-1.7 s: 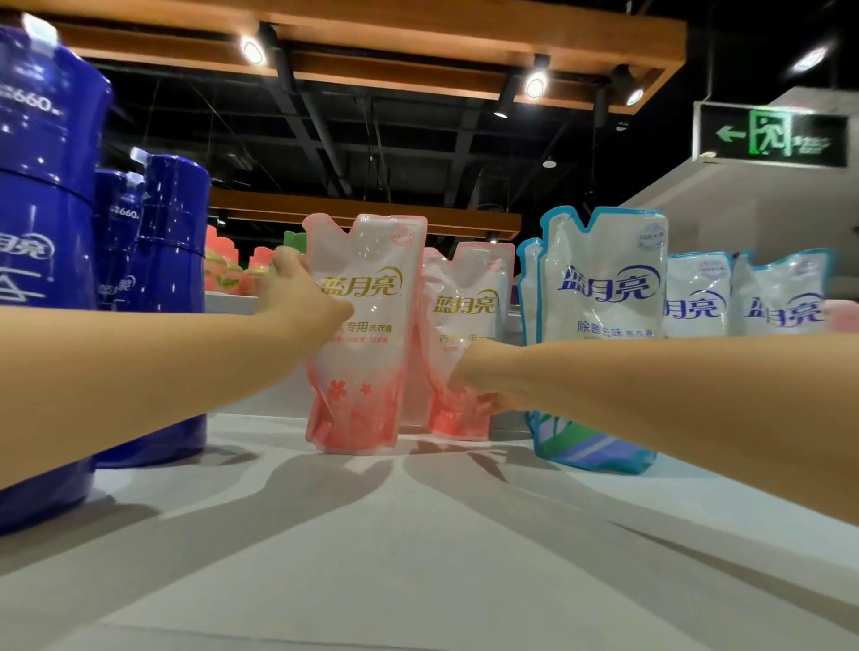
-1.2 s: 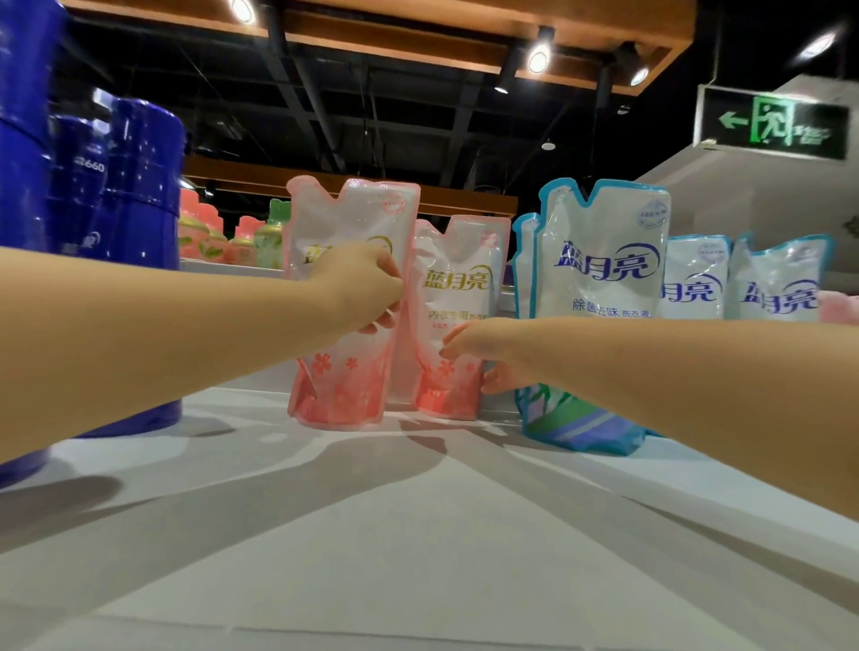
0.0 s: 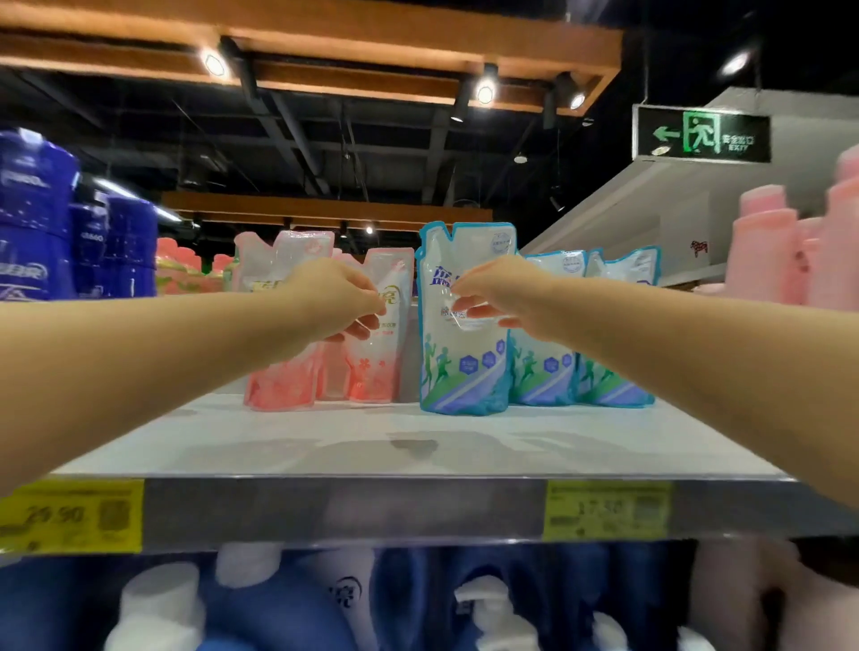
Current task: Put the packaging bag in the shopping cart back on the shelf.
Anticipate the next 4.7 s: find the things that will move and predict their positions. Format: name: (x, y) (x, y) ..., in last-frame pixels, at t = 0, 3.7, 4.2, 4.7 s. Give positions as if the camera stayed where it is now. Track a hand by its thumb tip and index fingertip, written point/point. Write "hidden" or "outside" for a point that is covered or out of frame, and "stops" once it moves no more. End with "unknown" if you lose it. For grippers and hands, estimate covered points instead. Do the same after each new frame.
blue-edged white detergent pouch: (466, 318) (669, 329) (662, 317) (662, 317)
left hand: (383, 294)/(390, 305) (630, 355)/(607, 335) (445, 342)/(440, 318) (478, 304)/(488, 299)
right hand: (458, 286)/(454, 293) (659, 340)/(668, 329) (536, 343)/(534, 308) (507, 312)/(487, 304)

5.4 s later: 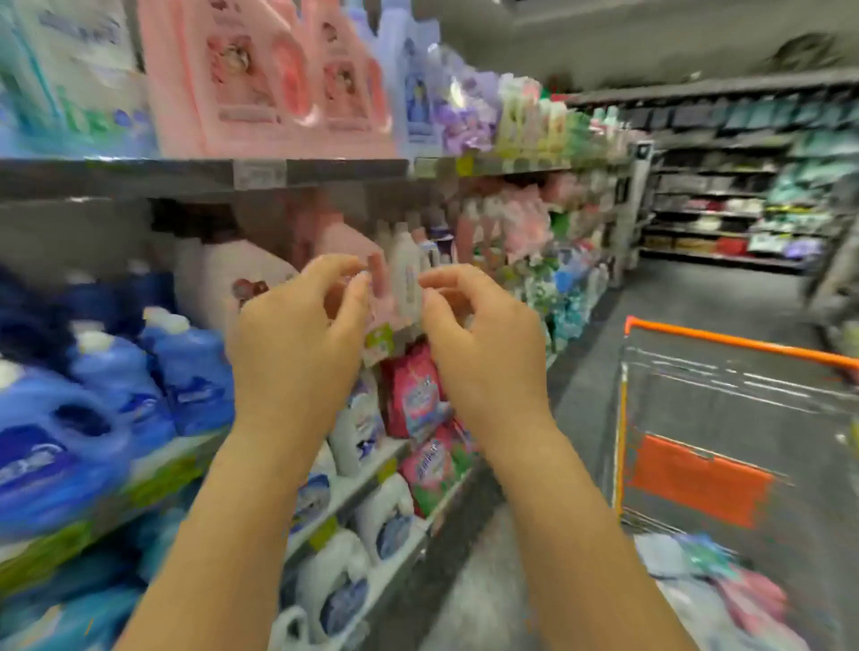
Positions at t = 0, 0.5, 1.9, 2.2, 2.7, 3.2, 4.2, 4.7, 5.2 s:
blue-edged white detergent pouch: hidden (736, 531) (810, 616) (740, 432) (479, 116) outside outside outside outside
left hand: (367, 273)/(372, 264) (689, 441)/(691, 451) (787, 589)/(791, 600) (720, 417)/(710, 424) (470, 134)/(427, 87) outside outside outside outside
right hand: (423, 290)/(408, 280) (762, 477)/(745, 463) (814, 612)/(840, 610) (750, 446)/(746, 445) (420, 185)/(435, 140) outside outside outside/(18, 44) outside/(17, 30)

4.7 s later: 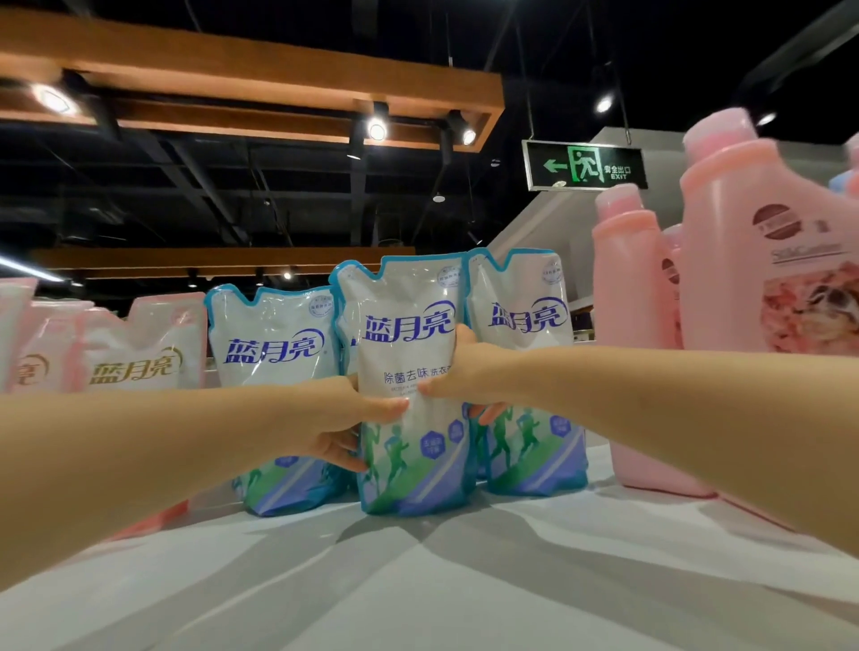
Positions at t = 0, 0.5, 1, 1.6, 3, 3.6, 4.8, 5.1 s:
blue-edged white detergent pouch: (409, 385) (411, 378) (438, 387) stops
left hand: (410, 413)/(397, 406) (404, 394)/(365, 389) (397, 382)/(355, 389) unknown
right hand: (415, 383)/(451, 344) (430, 392)/(458, 333) (493, 412)/(492, 396) unknown

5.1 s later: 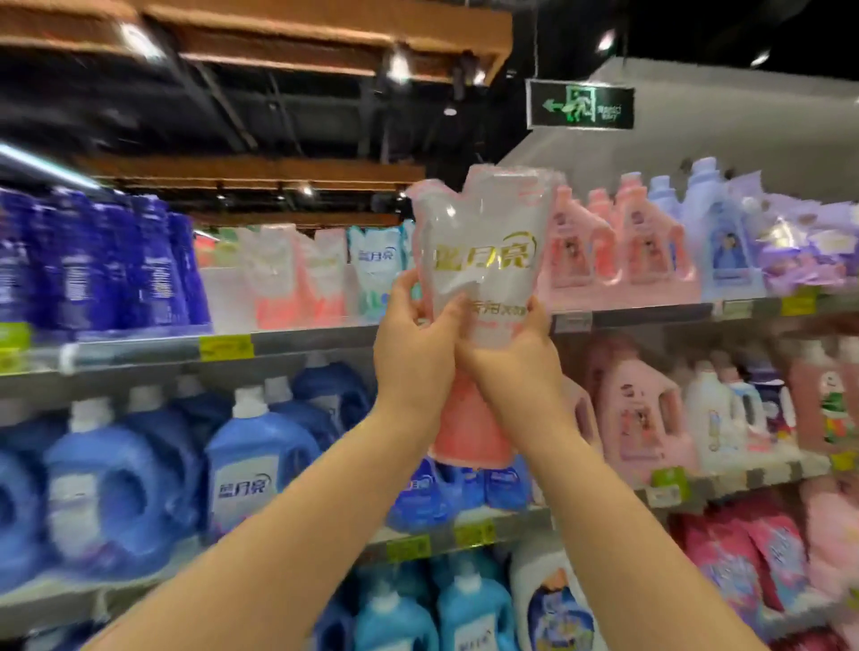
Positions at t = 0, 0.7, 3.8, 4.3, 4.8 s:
pink and white detergent pouch: (481, 309) (326, 232) (317, 275) stops
left hand: (469, 292)/(443, 264) (304, 220)/(299, 211) unknown
right hand: (444, 313)/(503, 292) (308, 239)/(342, 219) (332, 282)/(349, 266) (335, 285)/(350, 271) (328, 290)/(334, 275)

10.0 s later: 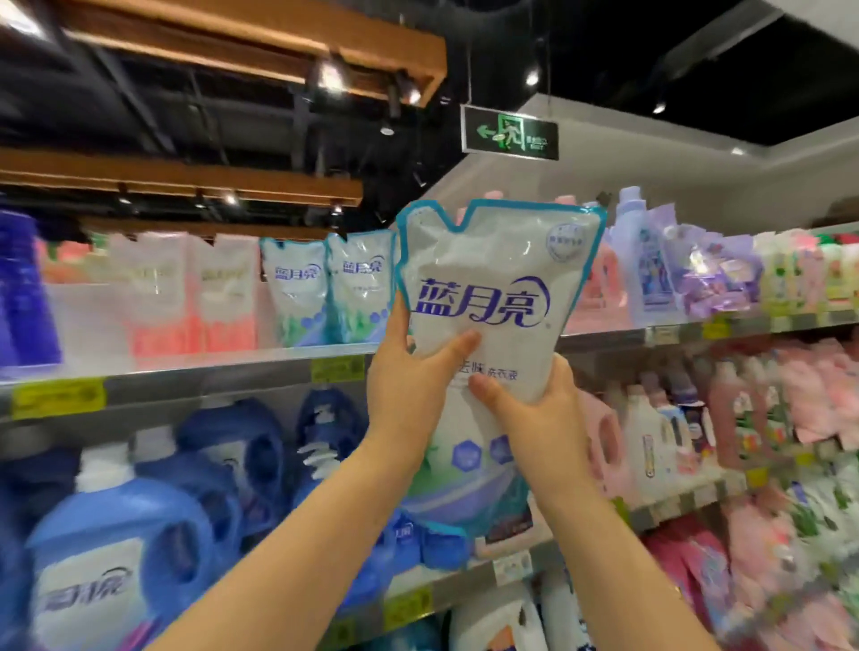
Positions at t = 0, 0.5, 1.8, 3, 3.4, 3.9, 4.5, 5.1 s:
blue-edged white detergent pouch: (481, 365) (346, 220) (294, 295) (301, 296) (299, 293) (299, 293) (300, 288) (313, 286)
left hand: (480, 330)/(438, 284) (348, 189)/(311, 168) (275, 275)/(270, 267) (287, 280)/(285, 274) (286, 285)/(274, 283) (295, 313)/(275, 307) (287, 289)/(262, 278) (292, 285)/(278, 265)
right hand: (471, 378)/(510, 356) (341, 223)/(354, 215) (299, 291)/(318, 256) (305, 310)/(311, 278) (307, 322)/(306, 284) (310, 328)/(309, 286) (316, 313)/(318, 271) (358, 303)/(359, 265)

